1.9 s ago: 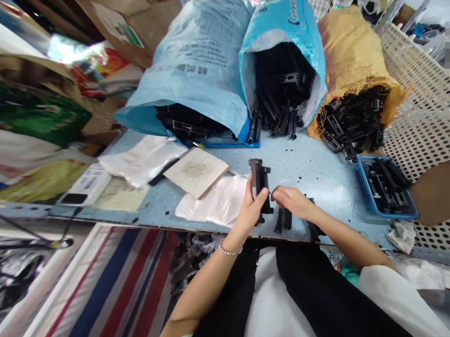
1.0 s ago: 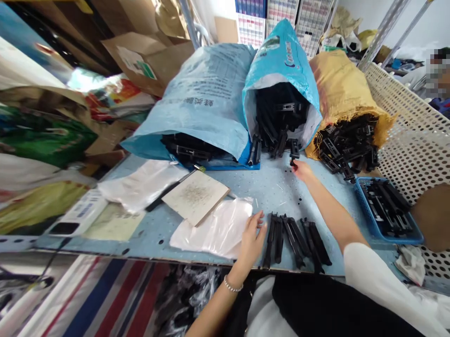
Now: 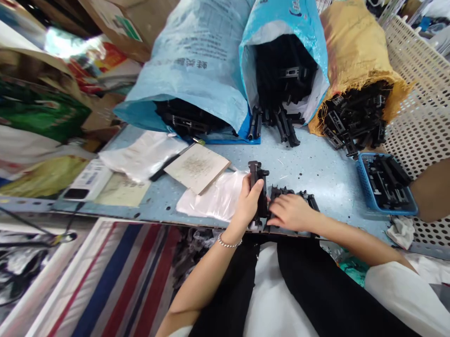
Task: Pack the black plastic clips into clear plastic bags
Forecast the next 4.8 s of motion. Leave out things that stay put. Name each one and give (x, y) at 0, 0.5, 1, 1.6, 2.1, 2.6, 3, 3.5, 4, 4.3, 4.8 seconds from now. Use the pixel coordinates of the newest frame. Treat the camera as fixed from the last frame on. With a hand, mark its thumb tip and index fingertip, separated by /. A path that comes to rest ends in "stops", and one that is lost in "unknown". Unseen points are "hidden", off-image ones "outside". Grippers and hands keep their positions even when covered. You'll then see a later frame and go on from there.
bunch of black plastic clips: (285, 127) (288, 126) (272, 168) (267, 191) (269, 198) (268, 198) (247, 188) (231, 175) (242, 172) (230, 213) (222, 217)
bunch of black plastic clips: (259, 189) (271, 206) hidden hidden (275, 196) stops
bunch of black plastic clips: (315, 212) (315, 212) hidden hidden (313, 198) (320, 193) stops
left hand: (264, 179)/(260, 176) (267, 196)/(264, 186) (281, 177)/(272, 165) (268, 189)/(268, 181) (262, 194)/(262, 188) (253, 201)/(247, 194) (235, 194)/(230, 199) (234, 198)/(227, 194) (211, 199)/(222, 198) (218, 201)/(227, 184) (215, 210)/(212, 183)
right hand: (268, 213)/(273, 209) (294, 139)/(297, 135) (292, 191)/(286, 182) (272, 203)/(276, 200) (303, 202)/(304, 189) (274, 215)/(272, 210) (268, 198)/(260, 200) (253, 182)/(245, 186) (257, 182)/(251, 184) (259, 210)/(247, 223) (254, 211)/(240, 227)

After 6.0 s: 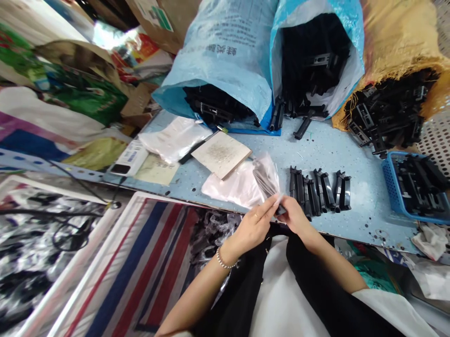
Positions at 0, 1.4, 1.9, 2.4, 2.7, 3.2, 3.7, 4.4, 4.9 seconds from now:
bunch of black plastic clips: (297, 188) (281, 174) (269, 174) (270, 203) (260, 194) (268, 183) hidden hidden hidden
bunch of black plastic clips: (311, 196) (311, 196) (311, 196) (311, 196) (311, 196) (311, 196) (309, 196) (291, 181) (271, 174)
clear plastic bag: hidden (250, 184) (247, 186) (251, 180) (256, 182) (268, 180) (193, 228) hidden hidden
clear plastic bag: hidden hidden hidden hidden hidden hidden (242, 185) (251, 183) (250, 185)
left hand: (266, 216)/(277, 200) (256, 186)/(253, 188) (239, 189)/(243, 188) (251, 200)/(260, 189) (243, 211)/(255, 203) (264, 226)/(270, 207) (216, 232)/(215, 236) (257, 188)/(251, 191) (241, 190)/(246, 191)
right hand: (277, 197)/(272, 205) (284, 187)/(282, 190) (270, 182)/(270, 186) (270, 207)/(266, 214) (264, 203)/(264, 204) (263, 207)/(267, 209) (313, 202)/(319, 196) (293, 193)/(290, 194) (271, 182)/(273, 182)

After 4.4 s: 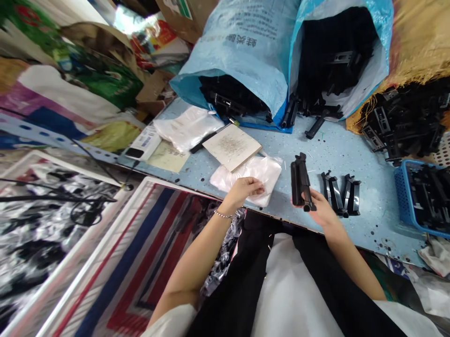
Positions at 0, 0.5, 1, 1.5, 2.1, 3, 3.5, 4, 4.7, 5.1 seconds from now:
bunch of black plastic clips: (301, 181) (281, 172) (277, 195) (288, 186) (277, 181) (255, 178) (223, 191) hidden hidden hidden
bunch of black plastic clips: (333, 193) (333, 193) (333, 193) (333, 193) (333, 193) (333, 193) (333, 193) (333, 193) (332, 193) (307, 211)
clear plastic bag: (259, 179) (257, 181) (260, 181) (267, 182) (275, 178) (253, 171) (221, 189) hidden hidden hidden
clear plastic bag: hidden hidden hidden hidden hidden (271, 178) (261, 188) (257, 183) (269, 179) (269, 176)
left hand: (265, 185)/(259, 187) (250, 185)/(254, 186) (260, 208)/(277, 187) (259, 205)/(266, 196) (271, 208)/(274, 200) (261, 201)/(254, 184) (212, 220)/(199, 216) (236, 227)/(233, 226) (266, 193)/(275, 196) (269, 194)/(278, 181)
right hand: (302, 194)/(297, 194) (280, 180)/(281, 181) (275, 204)/(274, 206) (286, 195)/(277, 194) (275, 198)/(286, 178) (276, 202)/(273, 189) (275, 208)/(268, 201) (273, 192)/(280, 200) (334, 200)/(339, 198) (307, 221)/(303, 222)

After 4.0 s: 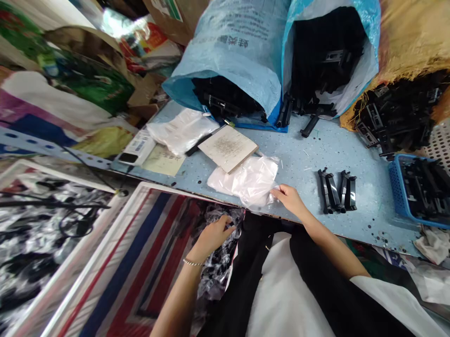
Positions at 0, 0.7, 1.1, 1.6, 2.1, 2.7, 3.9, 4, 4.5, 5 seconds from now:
bunch of black plastic clips: (328, 190) (328, 189) (301, 207) (294, 198) (288, 187) hidden hidden hidden hidden hidden
bunch of black plastic clips: (347, 190) (347, 190) (347, 190) (347, 190) (347, 190) (348, 191) (284, 188) (278, 198) (292, 182) (274, 184)
clear plastic bag: (255, 183) (267, 177) (267, 175) (266, 175) (285, 182) (219, 221) hidden hidden hidden hidden
clear plastic bag: hidden hidden hidden hidden hidden (249, 178) (259, 179) (259, 175) (269, 178) (270, 180)
left hand: (235, 227)/(232, 226) (264, 192)/(274, 194) (267, 192)/(275, 180) (267, 193)/(276, 177) (282, 210)/(297, 193) (227, 226)/(227, 230) (246, 180)/(256, 168) (251, 184)/(261, 168) (259, 199)/(273, 183) (273, 227)/(288, 215)
right hand: (271, 190)/(278, 198) (332, 196)/(336, 194) (305, 218)/(302, 219) (294, 202)/(287, 207) (287, 198)/(287, 201) (348, 197)/(350, 195) (283, 195)/(278, 200) (282, 203)/(278, 209) (287, 193)/(280, 191) (273, 214)/(272, 200)

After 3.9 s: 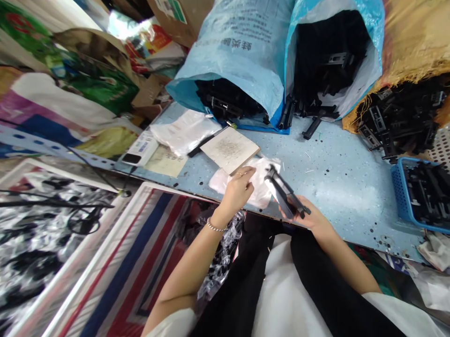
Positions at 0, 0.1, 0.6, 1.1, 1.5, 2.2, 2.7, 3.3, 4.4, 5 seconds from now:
bunch of black plastic clips: (285, 192) (279, 202) (294, 187) (276, 189) hidden hidden hidden hidden hidden hidden
clear plastic bag: (260, 182) (260, 178) (271, 181) (271, 183) (200, 217) hidden hidden hidden hidden hidden
bunch of black plastic clips: (311, 128) (311, 128) (311, 128) (311, 128) (315, 127) (302, 176) (305, 183) (314, 185) (348, 159) (348, 159)
bunch of black plastic clips: (287, 113) (287, 113) (287, 113) (287, 113) (287, 113) (287, 113) (287, 113) (287, 113) (289, 173) (301, 196)
left hand: (247, 183)/(257, 171) (252, 187)/(262, 171) (260, 203)/(274, 187) (274, 232)/(289, 219) (219, 230)/(225, 225) (310, 183)/(303, 175) (309, 176)/(306, 177) (315, 183)/(312, 182) (298, 154)/(298, 159) (303, 183)/(299, 171)
right hand: (284, 199)/(279, 203) (283, 206)/(279, 212) (288, 197)/(282, 194) (274, 218)/(273, 204) (307, 129)/(314, 125) (315, 180)/(310, 183) (302, 197)/(307, 193) (301, 127)/(298, 138) (300, 195)/(303, 196) (325, 117)/(327, 108)

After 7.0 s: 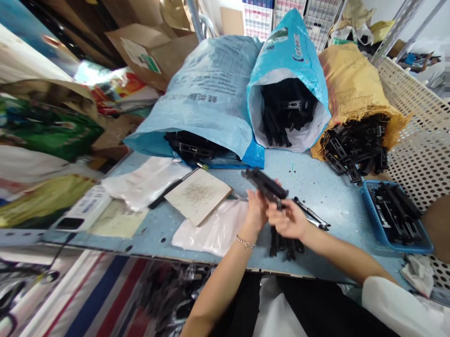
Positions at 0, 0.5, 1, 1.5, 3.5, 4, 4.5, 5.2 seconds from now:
bunch of black plastic clips: (266, 185) (284, 229) (261, 222) (274, 237) hidden hidden hidden hidden
bunch of black plastic clips: hidden hidden hidden hidden hidden (253, 238) (235, 243) (262, 215)
left hand: (249, 187)/(270, 180) (281, 210)/(285, 217) (262, 206)/(263, 207) (273, 220)/(271, 209) unknown
right hand: (278, 198)/(268, 212) (283, 214)/(290, 210) (266, 238)/(272, 237) (283, 142)/(285, 143) (304, 234)/(305, 225) (268, 258)/(272, 260) (249, 271)/(250, 251) (264, 233)/(260, 233)

